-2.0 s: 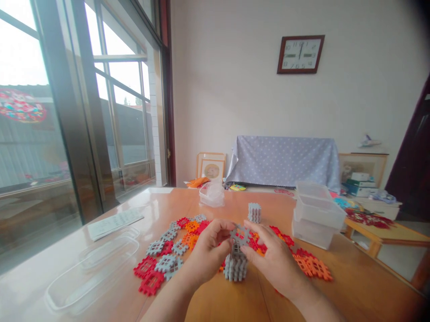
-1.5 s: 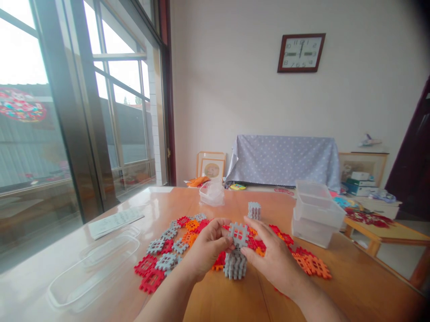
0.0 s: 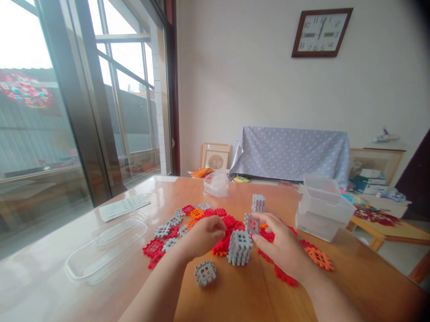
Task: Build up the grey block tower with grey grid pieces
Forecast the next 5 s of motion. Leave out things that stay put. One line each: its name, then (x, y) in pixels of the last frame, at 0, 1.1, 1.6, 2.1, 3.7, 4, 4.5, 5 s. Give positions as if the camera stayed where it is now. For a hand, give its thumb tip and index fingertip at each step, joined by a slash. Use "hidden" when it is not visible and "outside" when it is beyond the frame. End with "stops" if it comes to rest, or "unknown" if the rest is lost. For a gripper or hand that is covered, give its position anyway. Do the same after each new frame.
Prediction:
grey grid piece: (252, 224) (242, 235) (240, 234) stops
left hand: (223, 237)/(224, 236) (219, 246)/(214, 245) (221, 259)/(225, 248) (229, 267)/(230, 258) (223, 267)/(224, 255) (220, 241)/(220, 236) (230, 241)/(229, 236) (225, 241)/(227, 236)
right hand: (258, 235)/(252, 217) (249, 248)/(239, 229) (261, 245)/(256, 246) (248, 272)/(237, 260) (254, 259)/(250, 257) (257, 230)/(254, 232) (248, 238)/(243, 224) (250, 234)/(245, 221)

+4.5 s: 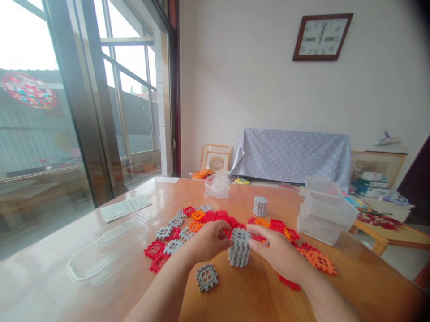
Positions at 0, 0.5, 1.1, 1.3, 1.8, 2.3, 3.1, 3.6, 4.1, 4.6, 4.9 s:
grey grid piece: (207, 277) (207, 277) (205, 278) (207, 281) (210, 284) (217, 272) (243, 225) (244, 227) (243, 232) stops
left hand: (232, 243)/(232, 238) (228, 244)/(230, 239) (217, 227)/(218, 229) (216, 225)/(218, 226) (216, 221)/(217, 223) (218, 212)/(217, 218) (239, 226)/(235, 226) (235, 221)/(233, 217) (226, 221)/(223, 220) (233, 240)/(233, 228) (234, 242)/(235, 230)
right hand: (251, 241)/(246, 226) (253, 236)/(247, 223) (213, 298)/(203, 283) (215, 290)/(204, 280) (208, 311)/(206, 281) (225, 268)/(218, 268) (251, 238)/(253, 213) (251, 239)/(250, 216) (250, 240)/(248, 224) (252, 242)/(249, 223) (252, 245)/(247, 226)

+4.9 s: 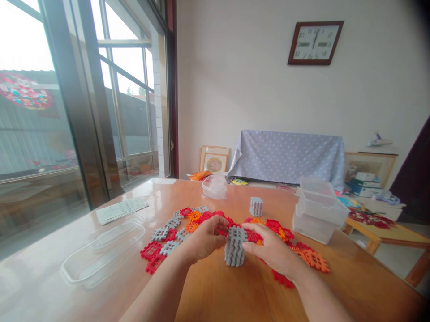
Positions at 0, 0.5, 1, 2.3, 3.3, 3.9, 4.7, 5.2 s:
grey grid piece: (181, 235) hidden hidden (214, 215) (237, 229) (235, 224) (239, 228) (237, 232)
left hand: (229, 242)/(230, 230) (192, 220)/(195, 218) (185, 234)/(186, 229) (214, 214)/(206, 212) (234, 225)/(231, 227) (232, 224)/(227, 225) (224, 221)/(220, 222) (203, 220)/(204, 218)
right hand: (246, 244)/(242, 225) (248, 228)/(244, 223) (250, 225)/(246, 224) (255, 226)/(254, 216) (249, 242)/(240, 217) (247, 237)/(246, 225) (247, 236)/(250, 234) (251, 230)/(254, 237)

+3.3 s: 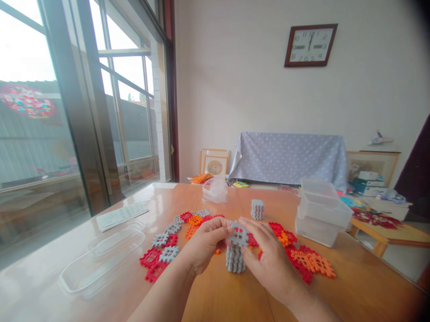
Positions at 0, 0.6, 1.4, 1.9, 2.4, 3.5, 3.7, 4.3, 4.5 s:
grey grid piece: (169, 254) (169, 254) (169, 254) hidden hidden (192, 254) (198, 243) (230, 234) (230, 235)
grey grid piece: (180, 261) (180, 261) (180, 261) (180, 261) (179, 266) (192, 266) stops
left hand: (234, 230)/(231, 233) (232, 229)/(227, 230) (224, 226)/(220, 227) (203, 225)/(204, 223) (185, 261)/(190, 251) (193, 252)/(189, 249) (200, 239)/(200, 235) (225, 233)/(222, 229) (227, 234)/(223, 230)
right hand: (250, 248)/(240, 221) (248, 242)/(246, 229) (248, 241)/(251, 239) (252, 235)/(255, 242) (256, 231)/(257, 241) (257, 229)/(257, 236) (258, 229)/(257, 237) (243, 245)/(241, 236) (243, 246)/(241, 237)

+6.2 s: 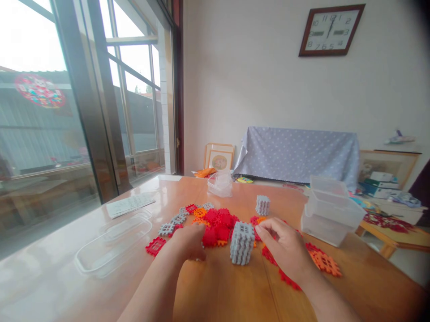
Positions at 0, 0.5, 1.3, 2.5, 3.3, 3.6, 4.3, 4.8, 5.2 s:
grey grid piece: (198, 256) (196, 256) (237, 226) (237, 223) (238, 227) (249, 220) (246, 227) stops
left hand: (202, 259)/(203, 241) (198, 248)/(202, 241) (234, 213)/(226, 219) (232, 214)/(232, 214) (228, 208)/(230, 217) (225, 208)/(227, 216) (226, 209)/(233, 210) (232, 213)/(248, 222) (216, 204)/(229, 207)
right hand: (261, 228)/(262, 237) (264, 225)/(263, 232) (247, 240)/(246, 239) (253, 235)/(251, 243) (253, 237)/(252, 239) (261, 227)/(261, 232) (264, 220)/(257, 213) (260, 220)/(247, 214) (289, 212)/(272, 208)

